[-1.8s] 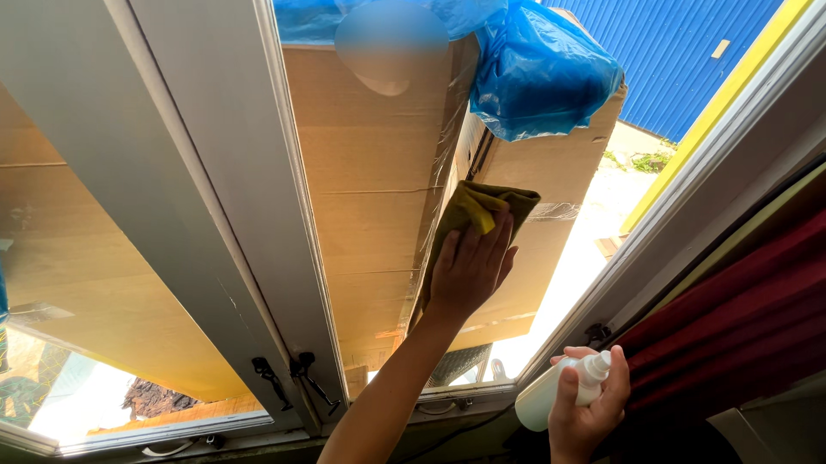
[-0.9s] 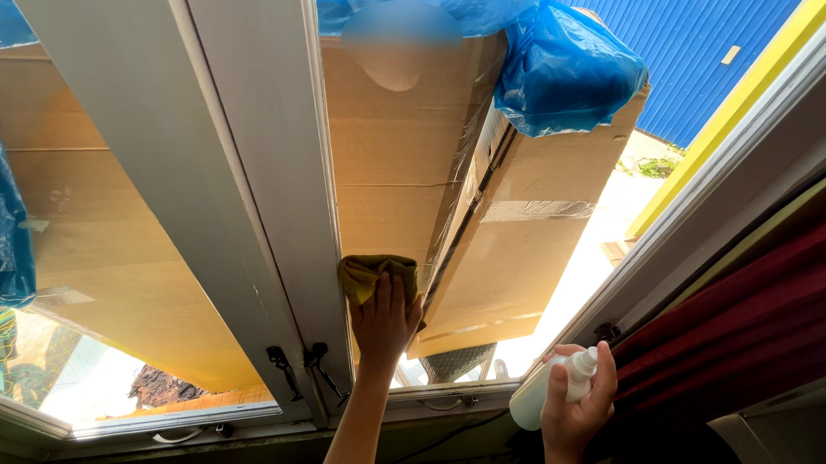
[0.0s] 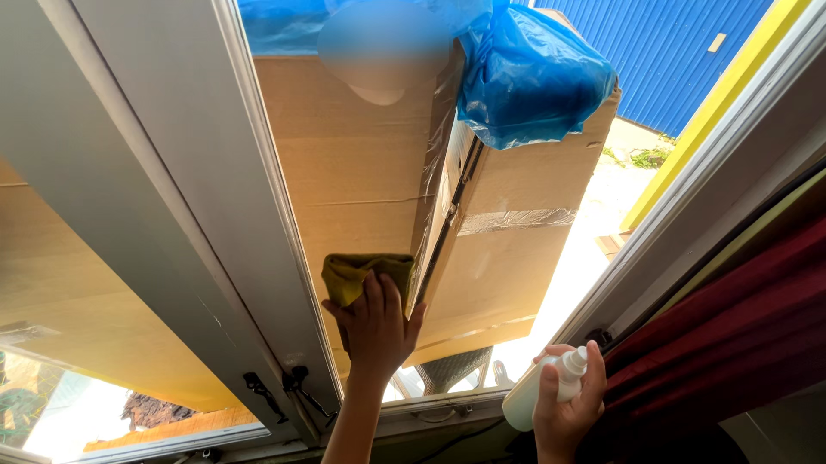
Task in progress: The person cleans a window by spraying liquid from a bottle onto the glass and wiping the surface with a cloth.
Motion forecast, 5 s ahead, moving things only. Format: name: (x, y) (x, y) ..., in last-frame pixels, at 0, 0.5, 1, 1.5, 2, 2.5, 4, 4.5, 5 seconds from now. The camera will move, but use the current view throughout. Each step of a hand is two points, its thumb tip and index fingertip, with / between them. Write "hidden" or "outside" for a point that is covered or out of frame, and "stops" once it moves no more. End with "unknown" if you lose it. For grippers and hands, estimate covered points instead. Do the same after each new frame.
olive yellow cloth: (366, 284) (419, 262) (428, 269) (441, 275) (521, 262) (536, 281) (507, 268) (448, 267) (494, 262)
white spray bottle: (542, 391) (552, 374) (579, 368) (596, 381) (632, 422) (654, 438) (573, 388) (550, 378) (573, 376)
left hand: (420, 307)/(382, 278) (473, 281)/(436, 257) (452, 297)/(441, 271) (470, 299)/(465, 294) (572, 294)/(548, 255) (563, 304)/(571, 275) (517, 288)/(540, 265) (479, 283)/(482, 260) (529, 276)/(527, 251)
right hand: (547, 367)/(591, 345) (558, 349)/(596, 330) (576, 335)/(606, 321) (589, 351)/(628, 332) (619, 396)/(657, 370) (639, 414)/(674, 385) (574, 364)/(606, 337) (554, 353)/(584, 324) (580, 357)/(612, 328)

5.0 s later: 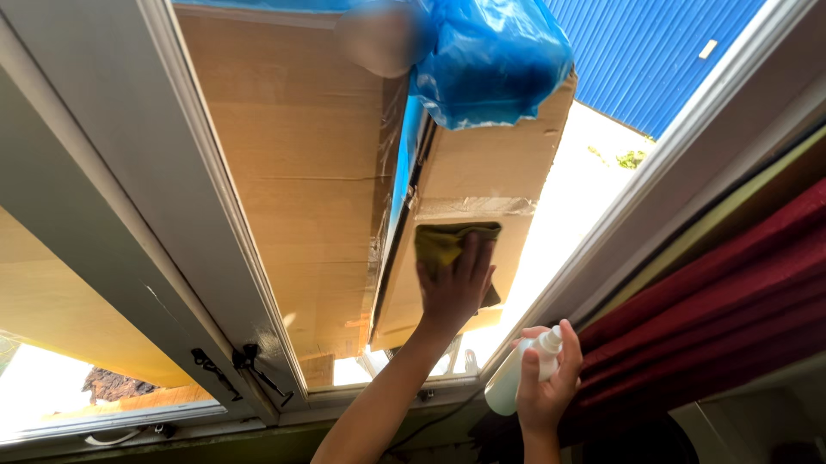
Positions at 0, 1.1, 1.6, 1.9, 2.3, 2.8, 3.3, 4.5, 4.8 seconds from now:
olive yellow cloth: (454, 251) (520, 250) (445, 238) (476, 233) (556, 229) (536, 263) (554, 216) (321, 282) (306, 285)
white spray bottle: (520, 371) (559, 425) (557, 421) (570, 407) (575, 398) (576, 395) (569, 387) (486, 374) (472, 367)
left hand: (490, 268)/(486, 242) (509, 271)/(549, 252) (468, 253)/(464, 228) (514, 249)/(498, 219) (581, 264)/(588, 230) (540, 289)/(549, 268) (565, 248)/(579, 222) (358, 297)/(338, 278) (346, 298)/(319, 281)
right hand: (528, 353)/(564, 324) (568, 410)/(610, 378) (561, 401)/(601, 370) (576, 392)/(616, 361) (582, 381)/(619, 355) (580, 377)/(616, 353) (572, 369)/(606, 345) (490, 351)/(522, 324) (477, 346)/(507, 319)

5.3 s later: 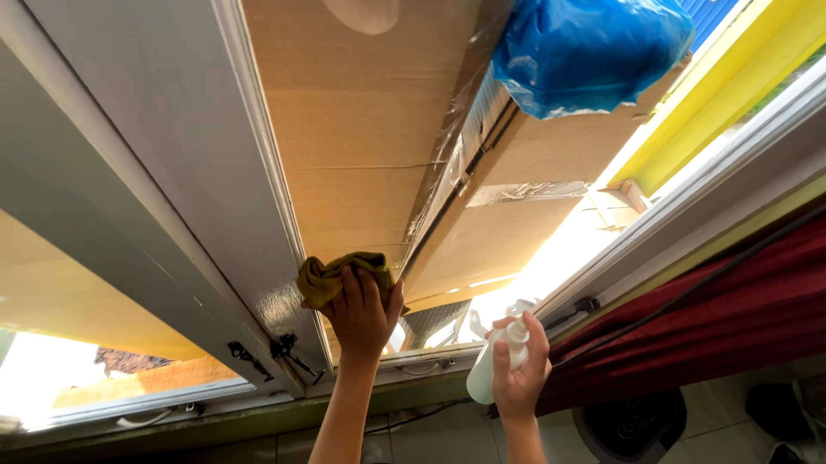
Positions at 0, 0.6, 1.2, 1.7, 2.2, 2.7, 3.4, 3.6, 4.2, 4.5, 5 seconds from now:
olive yellow cloth: (346, 278) (360, 305) (344, 271) (340, 309) (343, 302) (356, 281) (354, 296) (369, 278) (391, 317) (362, 304) (378, 275)
white spray bottle: (497, 363) (416, 363) (409, 402) (448, 441) (428, 430) (424, 420) (434, 381) (437, 377) (449, 373) (454, 379) (446, 376)
left hand: (397, 288)/(361, 272) (372, 316)/(374, 299) (350, 295)/(354, 270) (356, 327)/(350, 307) (380, 314)/(357, 297) (380, 299)/(371, 273) (378, 316)/(373, 289) (388, 300)/(388, 275) (402, 333)/(405, 323) (377, 318)/(380, 297) (396, 296)/(399, 271)
right hand: (499, 342)/(526, 316) (423, 342)/(452, 316) (418, 374)/(450, 347) (450, 409)/(475, 375) (435, 399)/(463, 368) (436, 390)/(466, 363) (442, 355)/(469, 328) (445, 350)/(471, 322) (458, 345)/(482, 317) (462, 350)/(489, 322) (456, 350)/(481, 322)

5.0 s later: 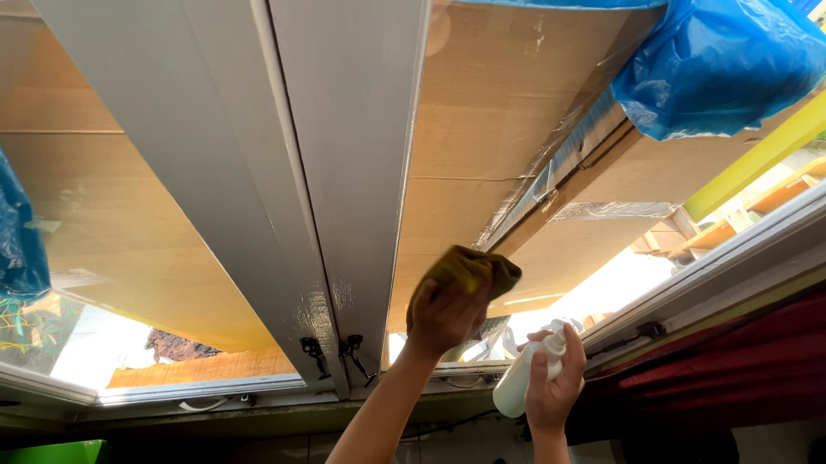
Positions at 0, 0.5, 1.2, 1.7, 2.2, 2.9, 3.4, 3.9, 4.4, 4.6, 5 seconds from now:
olive yellow cloth: (467, 275) (469, 309) (466, 265) (488, 300) (434, 297) (498, 300) (482, 301) (479, 279) (530, 304) (514, 314) (443, 308)
white spray bottle: (528, 376) (541, 381) (539, 394) (545, 399) (563, 407) (578, 382) (602, 380) (610, 372) (604, 371) (604, 372) (611, 374)
left hand: (483, 296)/(488, 272) (477, 326)/(482, 318) (484, 282)/(487, 256) (499, 322)/(507, 309) (442, 307)/(450, 289) (526, 322)/(529, 297) (496, 315)/(508, 299) (510, 290)/(502, 265) (548, 319)/(564, 301) (525, 330)/(540, 318) (461, 312)/(461, 299)
right hand: (539, 352)/(565, 327) (553, 358)/(582, 334) (551, 371)/(579, 344) (559, 376)/(587, 348) (578, 381)/(607, 354) (594, 364)/(621, 332) (617, 361)/(641, 330) (624, 358)/(647, 328) (614, 354)/(636, 325) (613, 355)/(635, 326) (620, 354)/(641, 328)

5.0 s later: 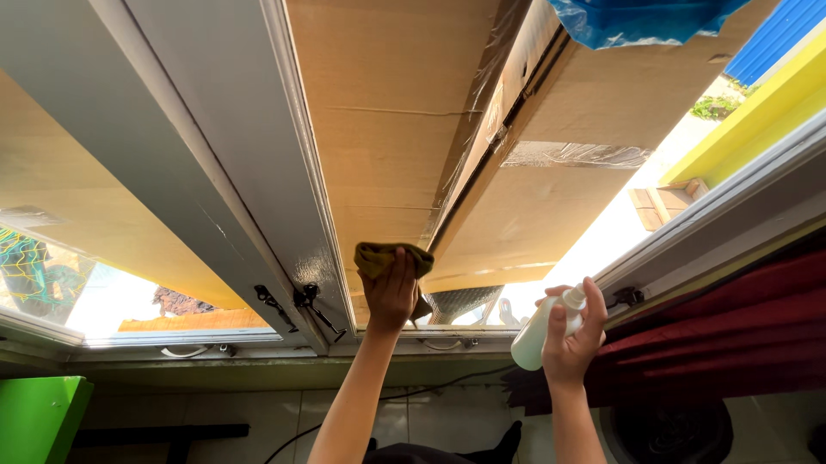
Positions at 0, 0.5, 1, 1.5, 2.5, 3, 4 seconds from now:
olive yellow cloth: (392, 264) (425, 243) (396, 255) (390, 259) (502, 258) (472, 285) (464, 248)
white spray bottle: (546, 330) (522, 323) (502, 329) (515, 349) (521, 400) (518, 392) (522, 377)
left hand: (412, 270)/(410, 255) (439, 258)/(446, 238) (410, 275)/(414, 252) (404, 280)/(410, 256) (509, 268)/(524, 250) (476, 293)/(491, 282) (481, 272)/(478, 258)
right hand: (556, 309)/(582, 282) (528, 295)/(552, 278) (490, 309)/(535, 289) (506, 318)/(542, 307) (517, 381)/(552, 375) (518, 379)/(551, 374) (521, 364)/(557, 362)

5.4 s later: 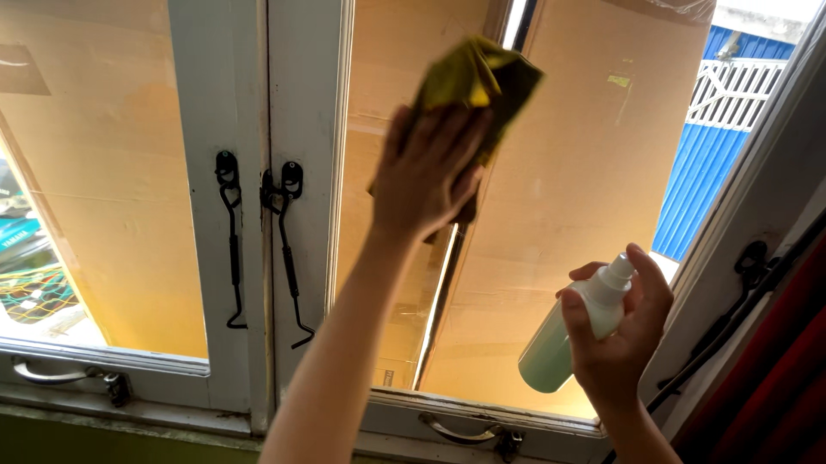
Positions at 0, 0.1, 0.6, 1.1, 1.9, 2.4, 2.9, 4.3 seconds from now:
olive yellow cloth: (465, 106) (446, 76) (419, 32) (541, 111) (381, 68) (497, 76) (472, 180) (509, 166)
white spray bottle: (574, 326) (593, 327) (693, 354) (650, 348) (560, 359) (639, 381) (562, 379) (556, 376)
left hand: (486, 171)/(487, 114) (472, 140)/(471, 82) (468, 57)/outside (552, 173)/(559, 119) (411, 132)/(393, 70) (507, 149)/(517, 85) (459, 230)/(476, 194) (503, 232)/(527, 190)
right hand: (570, 294)/(628, 252) (589, 290)/(650, 249) (690, 319)/(774, 285) (651, 314)/(736, 279) (559, 333)/(632, 291) (641, 350)/(733, 331) (567, 347)/(640, 315) (561, 349)/(622, 323)

